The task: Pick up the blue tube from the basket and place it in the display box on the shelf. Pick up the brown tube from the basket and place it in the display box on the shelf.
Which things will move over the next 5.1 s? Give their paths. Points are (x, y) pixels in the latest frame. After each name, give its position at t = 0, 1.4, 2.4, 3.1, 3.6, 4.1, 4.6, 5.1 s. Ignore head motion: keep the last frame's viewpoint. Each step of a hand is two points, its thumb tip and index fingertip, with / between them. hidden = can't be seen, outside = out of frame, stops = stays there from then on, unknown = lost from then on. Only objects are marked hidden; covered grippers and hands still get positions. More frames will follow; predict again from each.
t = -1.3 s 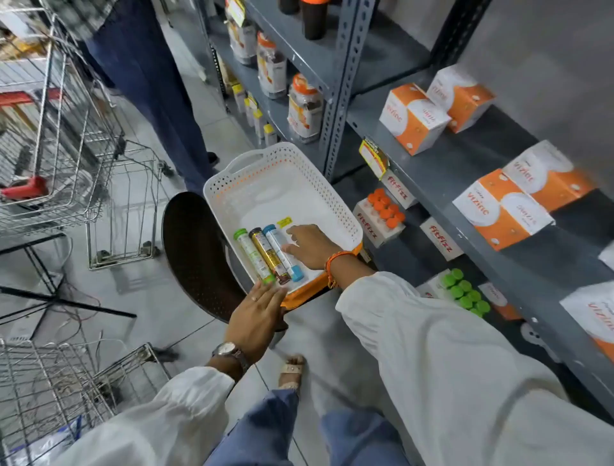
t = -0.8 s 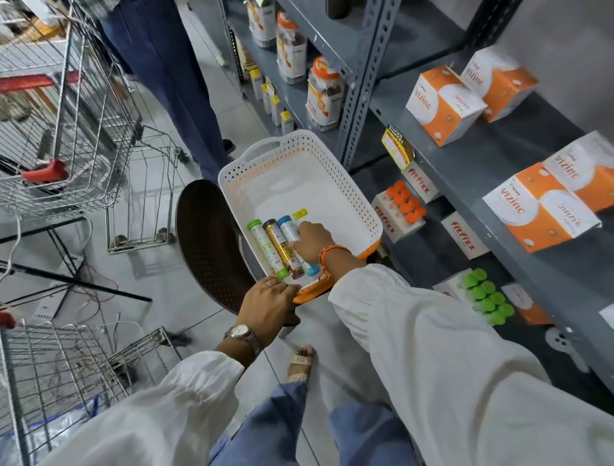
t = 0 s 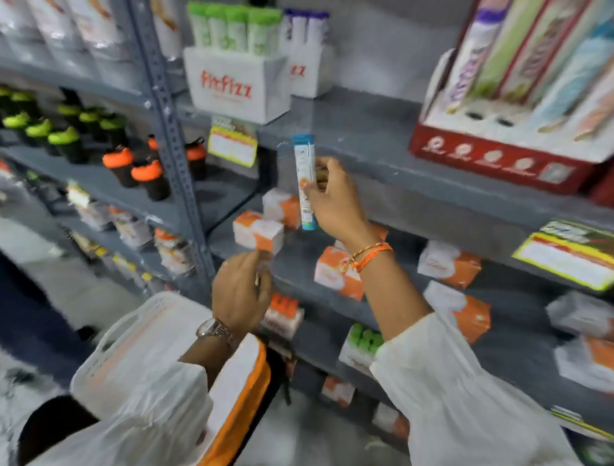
blue-capped fitfizz tube: (306, 183) outside outside outside outside outside stops
left hand: (263, 270)/(265, 260) (522, 214)/(495, 192) (519, 216)/(495, 190) (519, 216)/(494, 189) (519, 216)/(493, 189) (485, 198)/(472, 187) (230, 332)/(224, 323) (200, 465)/(200, 458)
right hand: (305, 182)/(309, 167) outside outside outside outside outside (283, 257)/(270, 251) (176, 396)/(173, 373)

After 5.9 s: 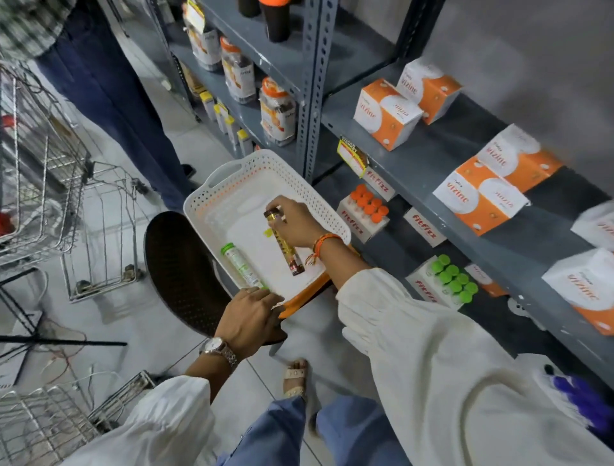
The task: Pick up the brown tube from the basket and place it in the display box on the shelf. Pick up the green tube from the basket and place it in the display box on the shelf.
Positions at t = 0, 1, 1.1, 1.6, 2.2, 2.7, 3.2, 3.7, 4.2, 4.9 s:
green-capped fitfizz tube: (244, 268) (244, 268) (244, 268) (244, 268) (244, 268) (244, 268) (244, 268) (244, 268) (244, 268) (276, 229)
left hand: (284, 304)/(282, 302) outside outside outside outside outside outside (290, 274)/(289, 255) (274, 308)/(268, 317) (280, 305)/(271, 311)

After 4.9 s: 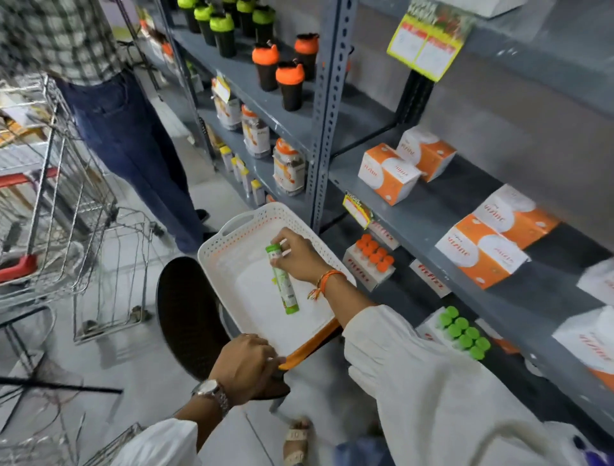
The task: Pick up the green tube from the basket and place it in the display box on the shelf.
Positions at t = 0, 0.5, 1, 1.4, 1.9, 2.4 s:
left hand: (284, 356)/(275, 362) (446, 168)/(449, 160) outside outside outside outside
right hand: (274, 261)/(276, 248) outside unknown

